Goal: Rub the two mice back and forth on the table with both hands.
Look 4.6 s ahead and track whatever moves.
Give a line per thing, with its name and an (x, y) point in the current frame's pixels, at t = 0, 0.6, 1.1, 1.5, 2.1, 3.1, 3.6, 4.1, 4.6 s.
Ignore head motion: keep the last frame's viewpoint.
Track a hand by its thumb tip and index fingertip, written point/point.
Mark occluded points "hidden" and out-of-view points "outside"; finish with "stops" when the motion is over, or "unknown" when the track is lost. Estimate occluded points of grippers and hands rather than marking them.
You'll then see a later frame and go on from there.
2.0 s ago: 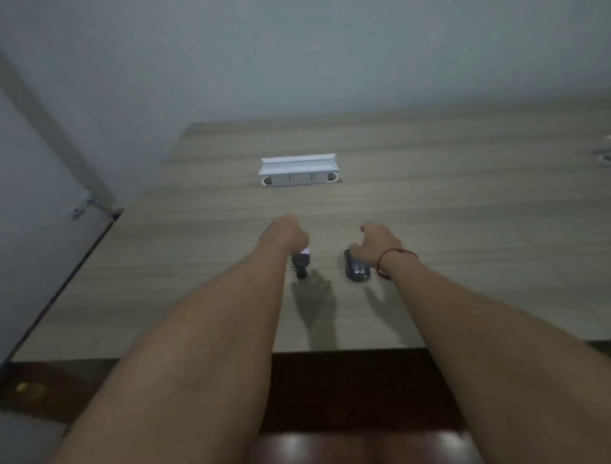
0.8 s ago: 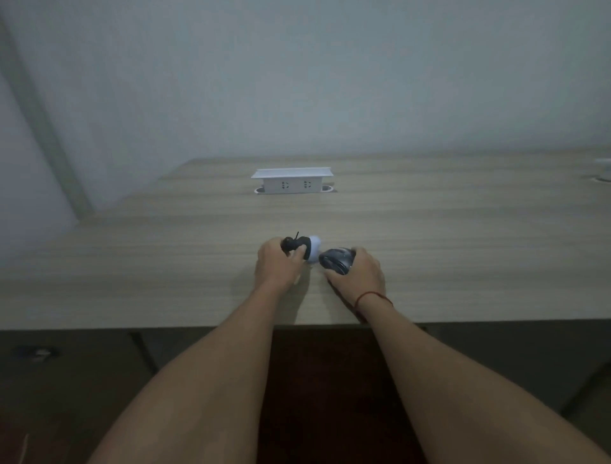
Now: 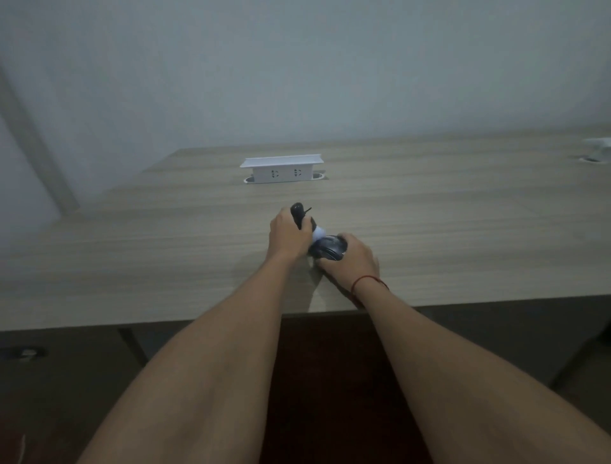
black-handled brush with white bristles: (308, 223) (305, 228) (298, 241) (308, 243) (305, 245) (316, 254) (306, 248) (297, 240) (296, 242)
left hand: (306, 215)/(296, 217) (303, 223)/(294, 224) (298, 235)/(288, 236) (308, 237)/(301, 238) (302, 235)/(293, 236) (317, 248)/(312, 252) (307, 240)/(302, 241) (295, 227)/(287, 230) (297, 229)/(288, 235)
right hand: (314, 261)/(333, 239) (313, 259)/(332, 244) (329, 238)/(332, 243) (334, 233)/(338, 242) (336, 237)/(341, 243) (342, 237)/(346, 245) (336, 240)/(339, 244) (314, 265)/(333, 244) (310, 262)/(332, 242)

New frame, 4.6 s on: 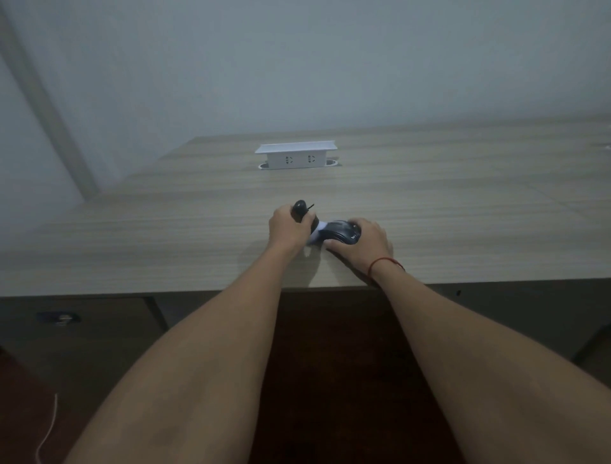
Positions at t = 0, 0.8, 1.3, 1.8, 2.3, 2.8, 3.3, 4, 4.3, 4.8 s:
black-handled brush with white bristles: (310, 221) (312, 211) (299, 222) (303, 218) (307, 218) (305, 223) (305, 219) (303, 221) (294, 228) (304, 220)
left hand: (311, 210)/(303, 215) (311, 199)/(301, 204) (299, 212)/(290, 214) (303, 210)/(295, 211) (306, 208)/(295, 208) (303, 211)/(295, 215) (303, 207)/(297, 213) (303, 209)/(293, 215) (293, 216)/(286, 223) (305, 208)/(297, 214)
right hand: (323, 242)/(345, 224) (323, 242)/(345, 222) (324, 243)/(341, 220) (325, 234)/(345, 219) (331, 227)/(364, 224) (330, 231)/(349, 221) (327, 226)/(349, 215) (329, 228)/(343, 216) stops

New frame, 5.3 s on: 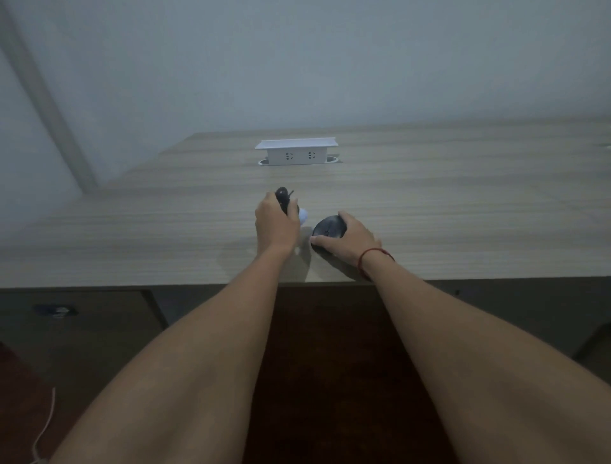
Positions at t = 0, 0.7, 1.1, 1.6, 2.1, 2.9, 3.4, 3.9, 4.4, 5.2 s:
black-handled brush with white bristles: (291, 205) (298, 212) (310, 195) (312, 209) (327, 202) (303, 210) (299, 215) (305, 234) (307, 224) (310, 223)
left hand: (292, 197)/(285, 201) (299, 200)/(291, 203) (311, 189)/(304, 191) (313, 199)/(305, 202) (329, 193)/(320, 190) (304, 202)/(297, 203) (301, 206)/(290, 207) (306, 221)/(303, 230) (311, 213)/(304, 220) (311, 212)/(305, 218)
right hand: (310, 235)/(341, 212) (313, 236)/(336, 218) (314, 236)/(335, 219) (315, 238)/(333, 222) (313, 237)/(336, 221) (316, 240)/(337, 220) (318, 226)/(336, 217) (327, 220)/(342, 215) (329, 220)/(343, 216) (332, 221)/(343, 218)

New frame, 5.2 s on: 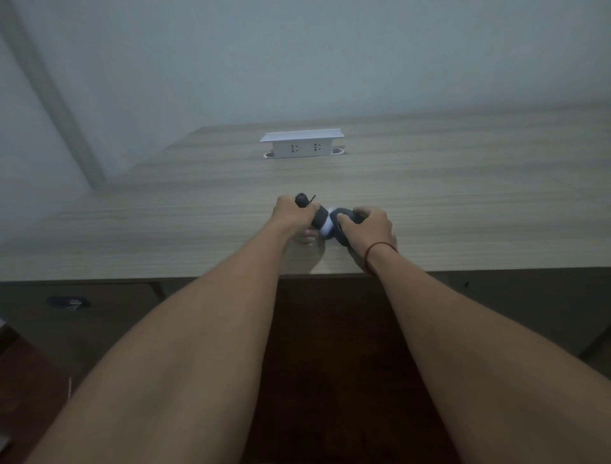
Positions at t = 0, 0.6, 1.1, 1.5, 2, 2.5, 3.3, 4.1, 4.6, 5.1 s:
black-handled brush with white bristles: (317, 215) (314, 203) (308, 203) (312, 209) (311, 217) (318, 214) (319, 218) (337, 198) (327, 203) (312, 218)
left hand: (317, 204)/(312, 210) (309, 194)/(305, 197) (308, 193)/(304, 198) (312, 200)/(305, 206) (316, 203)/(305, 203) (319, 205)/(312, 209) (322, 206)/(318, 211) (340, 185)/(327, 187) (328, 191)/(320, 200) (314, 207)/(306, 213)
right hand: (339, 214)/(350, 210) (329, 238)/(341, 213) (355, 233)/(346, 204) (332, 215)/(357, 210) (335, 218)/(356, 210) (337, 223)/(351, 209) (351, 205)/(344, 222) (330, 226)/(345, 222) (333, 219)/(344, 224) (352, 214)/(348, 225)

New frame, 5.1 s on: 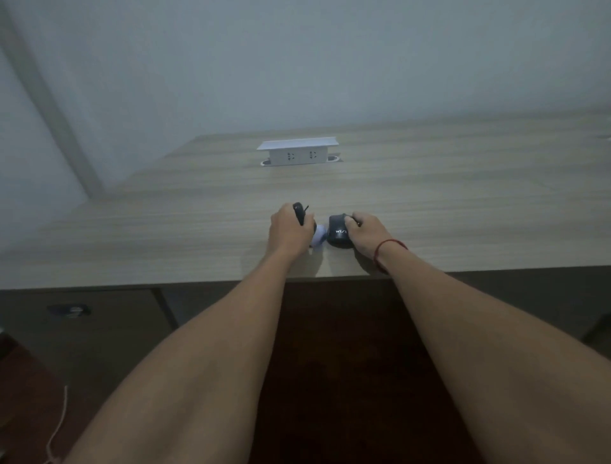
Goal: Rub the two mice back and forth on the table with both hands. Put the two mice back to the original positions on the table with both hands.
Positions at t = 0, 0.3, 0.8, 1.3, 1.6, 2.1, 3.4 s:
black-handled brush with white bristles: (308, 223) (310, 220) (322, 217) (328, 224) (335, 225) (305, 219) (300, 233)
left hand: (310, 212)/(302, 218) (310, 209)/(305, 216) (320, 205)/(312, 213) (325, 212)/(321, 220) (331, 212)/(325, 222) (300, 209)/(298, 218) (304, 236)/(284, 226)
right hand: (346, 219)/(343, 229) (346, 218)/(344, 228) (348, 219)/(343, 228) (360, 205)/(347, 224) (363, 200)/(347, 225) (341, 209)/(340, 226) (322, 222)/(346, 210)

